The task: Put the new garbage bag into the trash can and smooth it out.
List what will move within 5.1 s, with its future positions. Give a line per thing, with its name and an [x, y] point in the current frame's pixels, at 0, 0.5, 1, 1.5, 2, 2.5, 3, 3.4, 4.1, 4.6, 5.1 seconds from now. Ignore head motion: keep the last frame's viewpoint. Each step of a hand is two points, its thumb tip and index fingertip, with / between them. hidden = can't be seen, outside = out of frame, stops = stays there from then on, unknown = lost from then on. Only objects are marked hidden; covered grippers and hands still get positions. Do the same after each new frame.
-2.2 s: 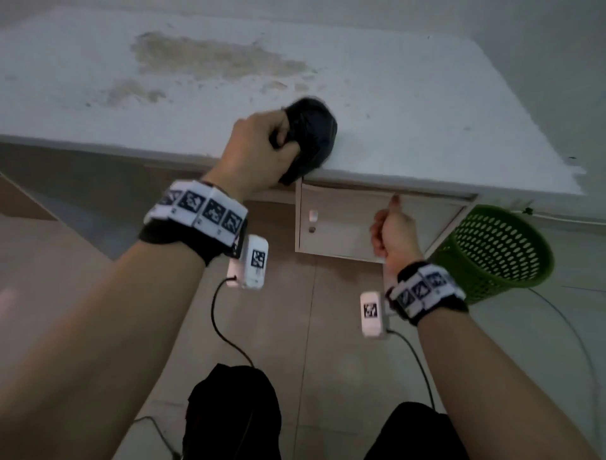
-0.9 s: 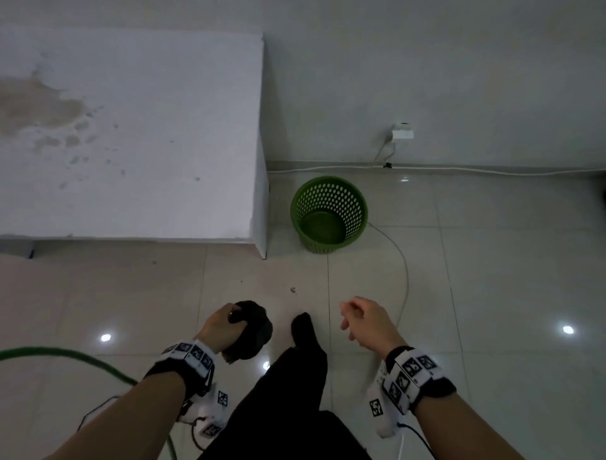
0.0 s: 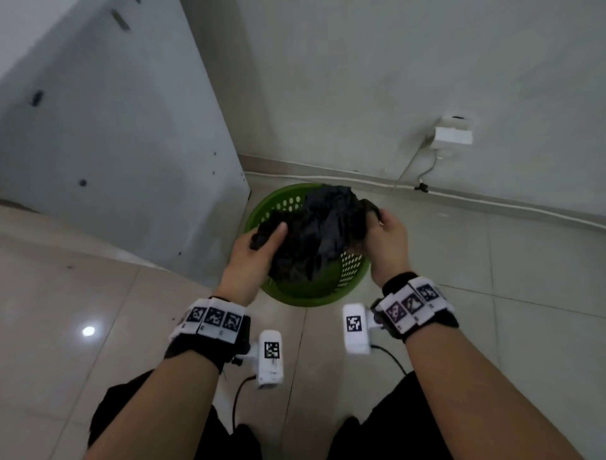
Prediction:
black garbage bag: [315, 230] [306, 232] [290, 226] [284, 222] [341, 223] [287, 247] [372, 213] [350, 193] [287, 208] [280, 239] [302, 259]
left hand: [287, 226]/[292, 228] [279, 209]/[272, 211] [280, 228]/[278, 204] [254, 184]/[269, 192] [267, 223]/[265, 228] [274, 192]/[288, 166] [252, 247]/[259, 234] [309, 212]/[308, 206] [206, 165]/[213, 162] [211, 169]/[233, 183] [285, 186]/[293, 203]
right hand: [366, 211]/[358, 214] [346, 183]/[345, 200] [336, 212]/[344, 213] [298, 225]/[308, 166] [406, 114]/[410, 148] [309, 182]/[306, 171] [452, 125]/[449, 124] [411, 122]/[389, 112] [348, 220]/[351, 202] [352, 213]/[352, 211] [305, 234]/[305, 246]

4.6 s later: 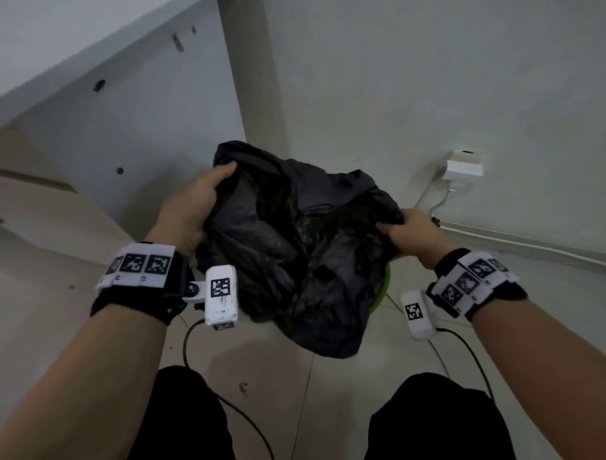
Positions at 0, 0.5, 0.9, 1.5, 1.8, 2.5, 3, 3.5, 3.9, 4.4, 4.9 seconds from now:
black garbage bag: [301, 247] [324, 266] [327, 270] [325, 261] [321, 253] [330, 272] [329, 274] [327, 291] [326, 285] [328, 292] [339, 334]
green perforated plastic trash can: [381, 287] [381, 287] [381, 287] [381, 287] [381, 287] [381, 287] [333, 257] [329, 288] [327, 284] [322, 291] [313, 331]
left hand: [242, 169]/[263, 181] [311, 189]/[319, 206] [287, 223]/[269, 204] [294, 287]/[280, 274] [279, 308]/[272, 299] [285, 275]/[281, 247] [297, 219]/[281, 219] [245, 280]/[252, 286] [249, 324]/[254, 311] [268, 290]/[267, 269] [276, 303]/[277, 286]
right hand: [374, 226]/[373, 226] [328, 240]/[327, 254] [372, 307]/[363, 293] [366, 251]/[368, 244] [383, 295]/[403, 289] [369, 245]/[370, 226] [360, 215]/[359, 228] [389, 282]/[381, 283] [395, 308]/[383, 295] [345, 237]/[339, 234] [305, 316]/[312, 312]

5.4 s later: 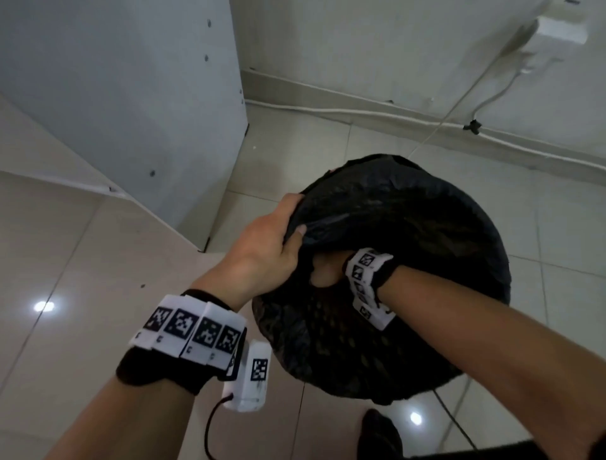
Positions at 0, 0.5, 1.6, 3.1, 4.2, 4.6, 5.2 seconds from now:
black garbage bag: [383, 277] [382, 258] [320, 189] [339, 165] [349, 161] stops
green perforated plastic trash can: [383, 279] [377, 257] [324, 193] [368, 175] [375, 185] stops
left hand: [305, 225]/[310, 200] [307, 210]/[308, 186] [233, 220]/[247, 219] [280, 146]/[243, 118] [283, 165]/[265, 129] [276, 155]/[262, 124] [284, 157]/[250, 123]
right hand: [315, 275]/[316, 259] [349, 263]/[353, 259] [378, 251]/[369, 247] [412, 211]/[390, 211] unknown

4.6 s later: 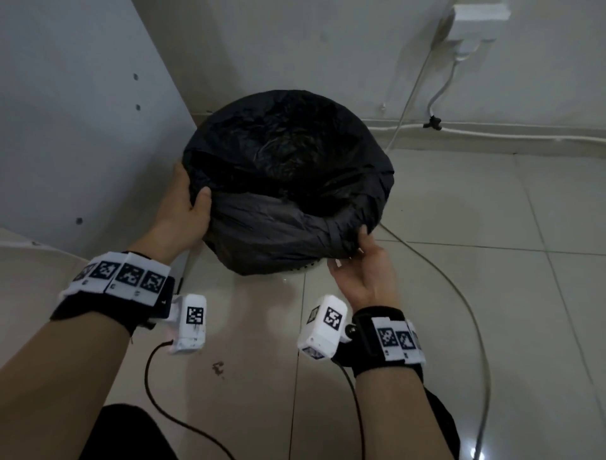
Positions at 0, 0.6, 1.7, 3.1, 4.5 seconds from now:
left hand: [208, 184]/[194, 157] [214, 185]/[182, 158] [230, 190]/[200, 169] [219, 192]/[193, 163] [215, 206]/[201, 182]
right hand: [352, 228]/[345, 218] [343, 229]/[336, 224] [357, 209]/[340, 201] [359, 222]/[355, 217] [380, 207]/[369, 206]

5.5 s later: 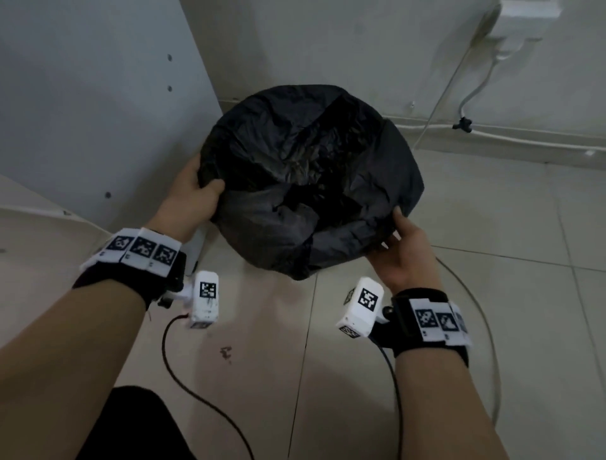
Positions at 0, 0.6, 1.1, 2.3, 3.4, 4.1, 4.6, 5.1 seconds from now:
black garbage bag: [311, 178] [310, 177] [308, 169] [308, 162] [310, 159] [306, 157] [311, 161] [308, 164]
left hand: [222, 179]/[219, 155] [236, 185]/[221, 155] [227, 167]/[224, 163] [230, 172]/[217, 147] [244, 181]/[219, 151] [237, 175]/[207, 143] [242, 188]/[220, 147] [237, 178]/[215, 146]
right hand: [389, 212]/[379, 207] [387, 210]/[369, 203] [382, 216]/[367, 200] [374, 216]/[364, 204] [382, 195]/[357, 193] [366, 208]/[352, 197] [347, 215]/[343, 205] [361, 231]/[360, 240]

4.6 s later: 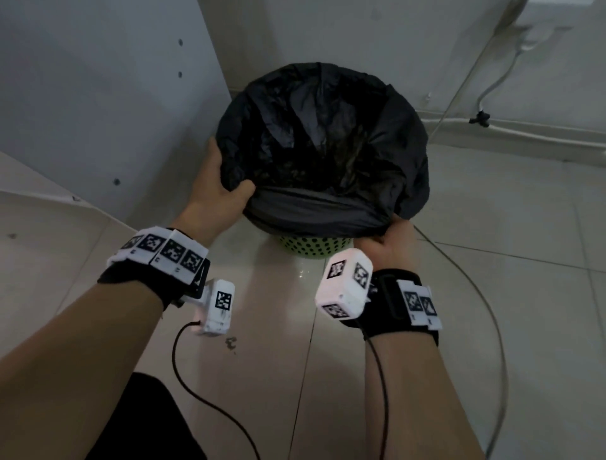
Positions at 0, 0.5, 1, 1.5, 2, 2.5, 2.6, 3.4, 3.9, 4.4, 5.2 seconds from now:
black garbage bag: [323, 152] [319, 156] [312, 151] [316, 154] [313, 159] [315, 162] [318, 163] [310, 157] [319, 157] [319, 156] [353, 262]
green perforated plastic trash can: [320, 175] [317, 178] [311, 172] [314, 177] [311, 179] [313, 181] [315, 180] [309, 176] [317, 177] [318, 174] [344, 265]
left hand: [251, 179]/[230, 136] [246, 168]/[224, 134] [243, 164]/[230, 130] [240, 149]/[213, 134] [239, 158]/[215, 130] [239, 164]/[220, 140] [242, 171]/[229, 140] [229, 151]/[193, 138] [221, 138]/[231, 147] [218, 213]/[237, 202] [254, 217]/[257, 191]
right hand: [358, 209]/[354, 198] [372, 226]/[370, 235] [359, 222]/[344, 222] [380, 218]/[367, 208] [385, 214]/[380, 206] [379, 211]/[367, 197] [397, 211]/[383, 194] [354, 221]/[351, 200] [370, 222]/[364, 208] [388, 204]/[381, 205] [257, 248]/[271, 244]

